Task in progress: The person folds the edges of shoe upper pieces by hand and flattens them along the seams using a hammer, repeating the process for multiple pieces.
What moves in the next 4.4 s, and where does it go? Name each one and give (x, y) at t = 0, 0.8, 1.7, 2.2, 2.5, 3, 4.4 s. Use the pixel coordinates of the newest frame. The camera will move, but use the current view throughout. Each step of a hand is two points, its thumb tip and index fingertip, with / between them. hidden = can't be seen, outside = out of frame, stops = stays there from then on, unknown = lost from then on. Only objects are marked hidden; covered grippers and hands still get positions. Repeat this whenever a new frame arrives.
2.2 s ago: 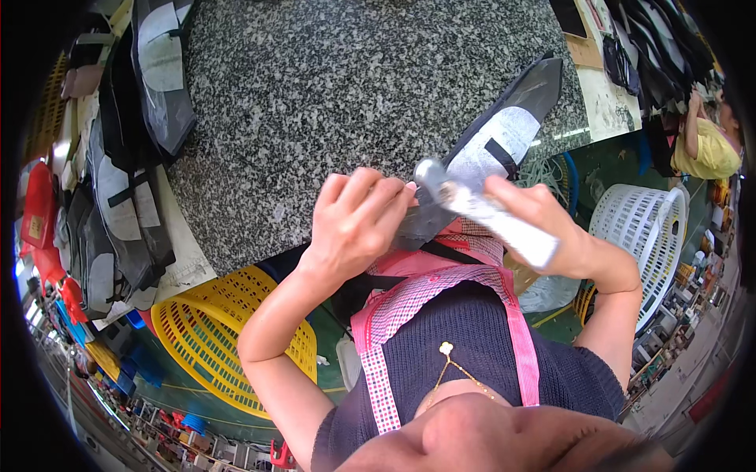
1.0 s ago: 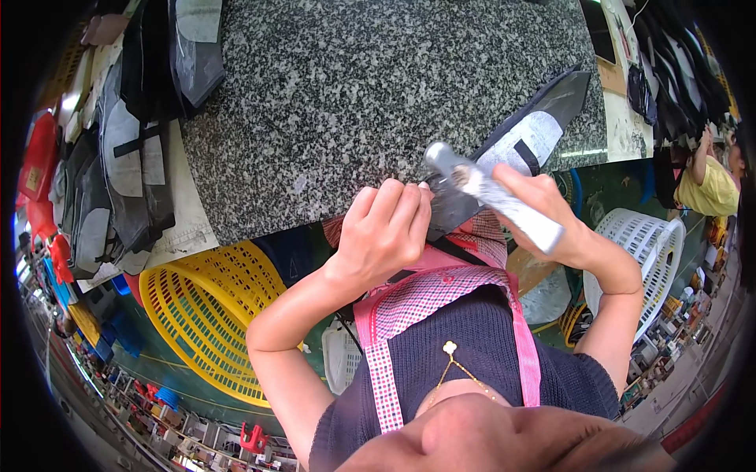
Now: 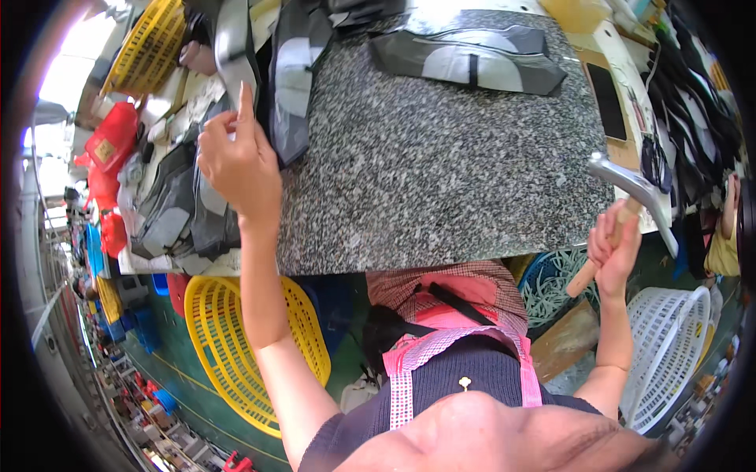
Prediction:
metal hammer with wooden handle: (630, 203) (606, 182) (534, 101) (572, 214) (554, 242) (570, 218) (539, 236)
dark gray shoe upper with light patch: (235, 50) (244, 115) stops
dark gray shoe upper with light patch: (470, 68) (518, 79) (370, 162) (458, 267) (456, 261) (463, 262) (469, 269)
dark gray shoe upper with light patch: (487, 39) (487, 39) (459, 127) (466, 126) stops
left hand: (264, 120)/(254, 98) (512, 62)/(510, 48) (334, 181)/(338, 136) (477, 234)/(497, 211) (496, 225)/(507, 203) (496, 221)/(509, 209) (484, 236)/(491, 226)
right hand: (638, 216)/(609, 231) (613, 193)/(586, 209) (537, 113)/(539, 135) (569, 226)/(556, 218) (554, 254)/(551, 254) (569, 230)/(569, 233) (547, 246)/(543, 233)

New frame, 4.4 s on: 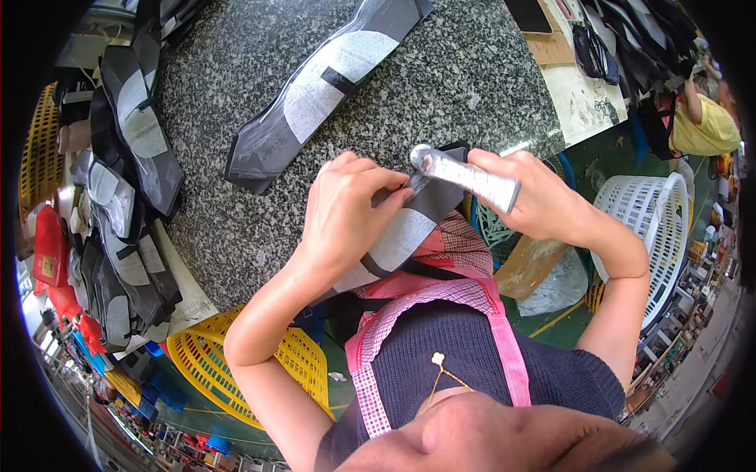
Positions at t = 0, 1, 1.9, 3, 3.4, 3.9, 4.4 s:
metal hammer with wooden handle: (464, 177) (482, 188) (474, 171) (457, 178) (439, 203) (504, 136) (460, 183)
dark gray shoe upper with light patch: (392, 242) (408, 243) (429, 211) (418, 218) (414, 222) (439, 180) (452, 169)
left hand: (397, 198)/(401, 184) (391, 229)/(402, 207) (406, 194)/(409, 172) (389, 222)/(384, 212) (383, 232)/(377, 226) (408, 187)/(407, 180) (407, 192)/(406, 182)
right hand: (478, 186)/(468, 172) (476, 213)/(482, 196) (492, 181)/(499, 171) (460, 212)/(467, 199) (450, 222)/(457, 208) (485, 170)/(472, 156) (478, 188)/(479, 174)

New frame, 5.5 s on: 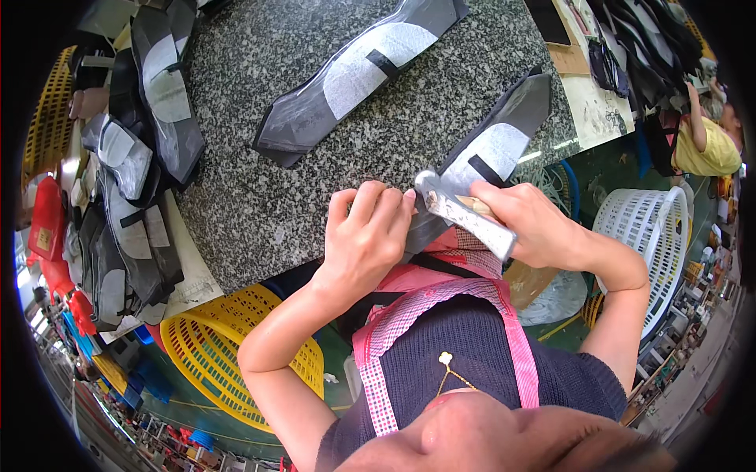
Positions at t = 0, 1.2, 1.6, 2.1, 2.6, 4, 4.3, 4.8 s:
metal hammer with wooden handle: (465, 215) (453, 200) (441, 222) (434, 204) (629, 112) (490, 203) (519, 187) (513, 177)
dark gray shoe upper with light patch: (484, 165) (458, 173) (461, 178) (459, 166) (285, 39) (139, 101) stops
dark gray shoe upper with light patch: (371, 65) (371, 65) (371, 65) (371, 65) (371, 65) (402, 232) (395, 233) (397, 236)
left hand: (404, 220)/(407, 197) (385, 223)/(381, 214) (387, 230)/(384, 217) (426, 247)/(422, 222) (244, 145)/(229, 105) (438, 180)/(452, 134) (438, 173)/(448, 153) (437, 175)/(445, 162)
right hand: (478, 215)/(488, 203) (471, 216)/(467, 202) (452, 229)/(456, 213) (447, 222)/(450, 205) (640, 158)/(592, 160) (496, 219)/(497, 201) (512, 205)/(502, 193) (517, 198)/(510, 184)

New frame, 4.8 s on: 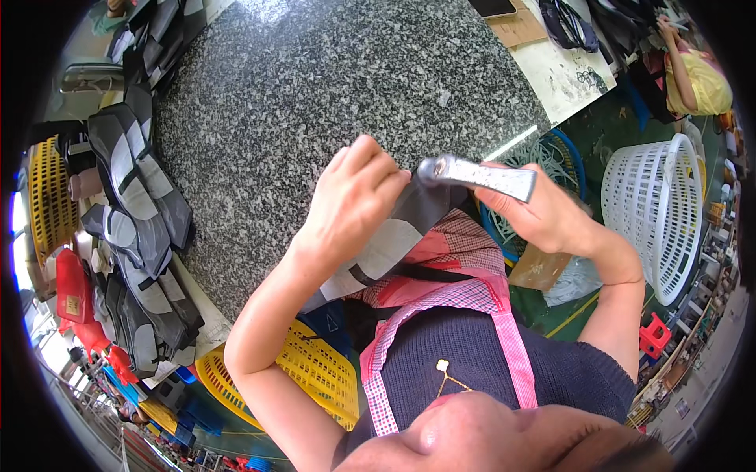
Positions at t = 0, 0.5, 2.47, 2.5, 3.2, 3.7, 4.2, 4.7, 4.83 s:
metal hammer with wooden handle: (475, 176) (455, 190) (457, 199) (454, 217) (455, 145) (453, 189) (436, 186) (436, 198) (426, 211)
dark gray shoe upper with light patch: (372, 257) (374, 261) (389, 256) (390, 257) (409, 216) (410, 221) (407, 222) stops
left hand: (398, 191)/(403, 175) (393, 197)/(394, 179) (376, 245)/(382, 224) (376, 246)/(381, 224) (389, 203)/(392, 185) (388, 206)/(389, 191) (373, 239)/(379, 212) (375, 236)/(379, 216) (368, 236)/(363, 226)
right hand: (480, 198)/(475, 182) (469, 187)/(474, 187) (449, 217)/(460, 201) (447, 226)/(457, 210) (469, 163)/(470, 149) (465, 197)/(467, 181) (459, 194)/(458, 183) (439, 215)/(438, 205) (435, 220)/(434, 207)

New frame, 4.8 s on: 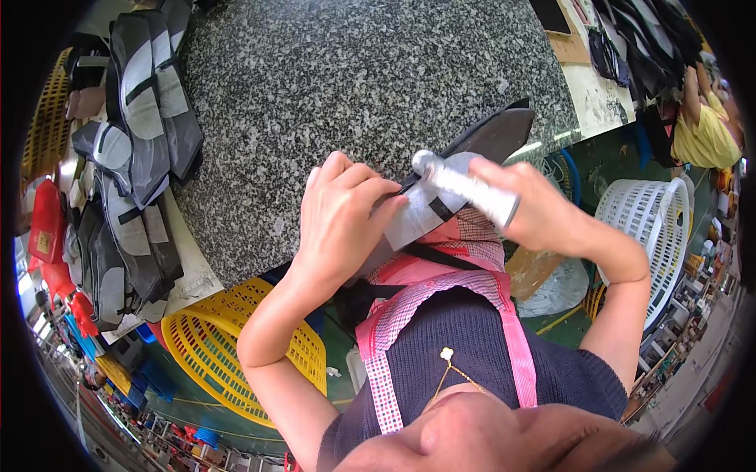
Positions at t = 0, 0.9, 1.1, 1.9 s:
metal hammer with wooden handle: (464, 186) (510, 123) (479, 160) (477, 160)
dark gray shoe upper with light patch: (433, 201) (454, 162) (462, 149) (455, 163)
left hand: (398, 201)/(395, 189) (404, 196)/(412, 173) (400, 185)/(405, 172) (383, 208)/(383, 189)
right hand: (474, 196)/(472, 184) (496, 163)/(481, 148) (482, 172)/(482, 156) (467, 193)/(466, 174)

